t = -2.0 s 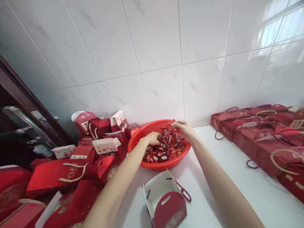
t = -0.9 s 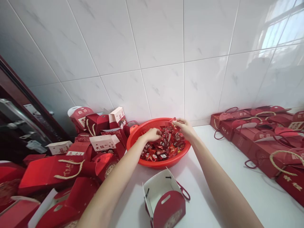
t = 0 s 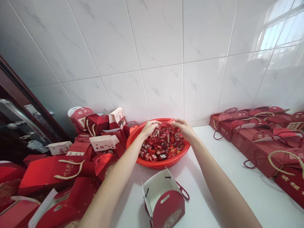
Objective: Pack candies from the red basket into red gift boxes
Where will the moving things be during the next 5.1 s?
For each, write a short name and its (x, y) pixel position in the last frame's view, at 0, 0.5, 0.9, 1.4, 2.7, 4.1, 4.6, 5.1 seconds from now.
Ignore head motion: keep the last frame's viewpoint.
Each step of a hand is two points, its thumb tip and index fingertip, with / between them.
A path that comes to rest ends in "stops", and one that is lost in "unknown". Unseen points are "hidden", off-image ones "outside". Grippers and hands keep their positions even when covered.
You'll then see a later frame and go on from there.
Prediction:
handful of red wrapped candies: (171, 123) (172, 124) (171, 124) (169, 125) (160, 127) (166, 177) (157, 174) hidden
left hand: (158, 127)/(161, 125) (165, 142)/(169, 137) (160, 128)/(162, 123) (162, 126)/(163, 121) (158, 135)/(156, 122) (155, 193)/(161, 187) (146, 205)/(147, 194) unknown
right hand: (171, 123)/(172, 123) (170, 122)/(172, 123) (171, 121)/(172, 123) (170, 120)/(172, 122) (164, 124)/(163, 124) (168, 195)/(172, 195) (159, 189)/(159, 185) (168, 188)/(161, 177)

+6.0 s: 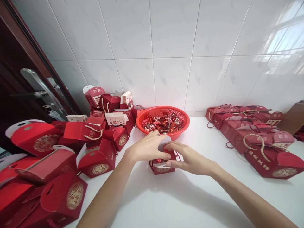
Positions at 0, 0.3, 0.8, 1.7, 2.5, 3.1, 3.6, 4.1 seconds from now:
red gift box with gold emblem and red cord handles: (163, 161) (165, 159) (168, 161) (168, 159) (169, 160) (175, 166) (176, 164) (184, 164)
left hand: (169, 157)/(167, 149) (164, 147)/(173, 147) (173, 146)/(176, 143) (165, 150)/(165, 143) (158, 154)/(157, 143) (170, 146)/(167, 138) (168, 143)/(169, 135) (181, 145)/(182, 130)
right hand: (166, 164)/(164, 155) (174, 159)/(169, 155) (178, 158)/(174, 152) (185, 143)/(187, 147) (172, 135)/(178, 139) (175, 139)/(179, 143) (171, 139)/(173, 145) (179, 140)/(183, 137)

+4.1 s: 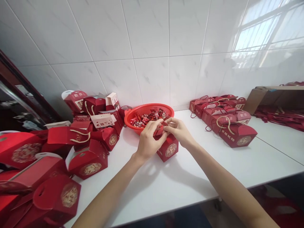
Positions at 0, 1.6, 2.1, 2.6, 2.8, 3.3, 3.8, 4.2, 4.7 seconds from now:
red gift box with gold emblem and red cord handles: (167, 146) hidden (254, 127) (254, 127) (254, 127) (254, 127) (254, 127) hidden hidden
red gift box with gold lettering and rounded flaps: (88, 160) (88, 160) (88, 160) (113, 152) (123, 150) (155, 148) (155, 151) (155, 152) (152, 154)
left hand: (164, 132)/(164, 120) (178, 165)/(182, 169) (150, 147)/(155, 147) unknown

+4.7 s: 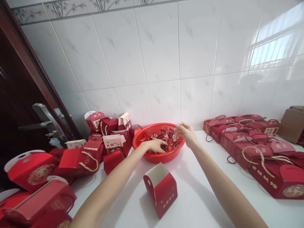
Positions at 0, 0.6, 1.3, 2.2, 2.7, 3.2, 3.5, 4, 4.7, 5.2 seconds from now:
handful of red wrapped candies: hidden (171, 130) (172, 129) (170, 130) (172, 128) (170, 128) (170, 128) (176, 127) stops
left hand: (164, 153)/(167, 148) (165, 151)/(168, 148) (162, 136)/(165, 132) (160, 135)/(164, 134) (168, 142)/(168, 138) (165, 131)/(166, 127) (167, 131)/(168, 124) (171, 135)/(172, 129) (173, 140)/(172, 139) (167, 137)/(168, 135)

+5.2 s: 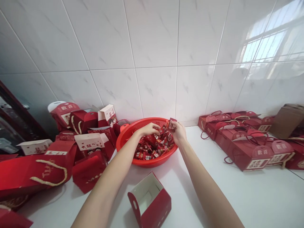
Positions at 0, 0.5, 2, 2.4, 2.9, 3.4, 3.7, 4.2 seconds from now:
left hand: (160, 135)/(161, 133) (161, 128)/(162, 127) (165, 150)/(165, 144) (162, 142)/(161, 138) (156, 134)/(163, 131) (157, 142)/(161, 141) (160, 125)/(159, 125) (160, 121)/(158, 121)
right hand: (171, 122)/(174, 123) (168, 123)/(170, 123) (168, 123)/(171, 124) (167, 123)/(172, 124) (168, 123)/(171, 124) (168, 123)/(171, 124) (168, 123)/(171, 124) (166, 124)/(167, 124)

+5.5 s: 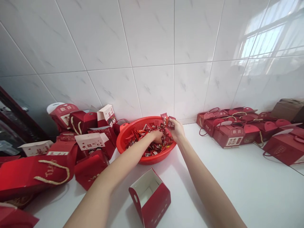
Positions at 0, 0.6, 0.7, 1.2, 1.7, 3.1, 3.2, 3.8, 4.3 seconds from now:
handful of red wrapped candies: (168, 122) (174, 124) (174, 126) (179, 138) (179, 146) (176, 148) (176, 149) (168, 131) (166, 130)
left hand: (159, 144)/(162, 142) (154, 128)/(154, 125) (154, 130)/(154, 124) (149, 137)/(150, 133) (142, 147)/(148, 135) (139, 137)/(141, 134) (138, 137)/(140, 133) (150, 147)/(149, 150) (157, 144)/(153, 142)
right hand: (168, 119)/(171, 120) (174, 121)/(177, 121) (175, 123)/(177, 123) (179, 134)/(182, 132) (178, 141)/(178, 138) (176, 144)/(175, 141) (176, 143)/(175, 140) (163, 126)/(164, 125) (162, 124)/(163, 124)

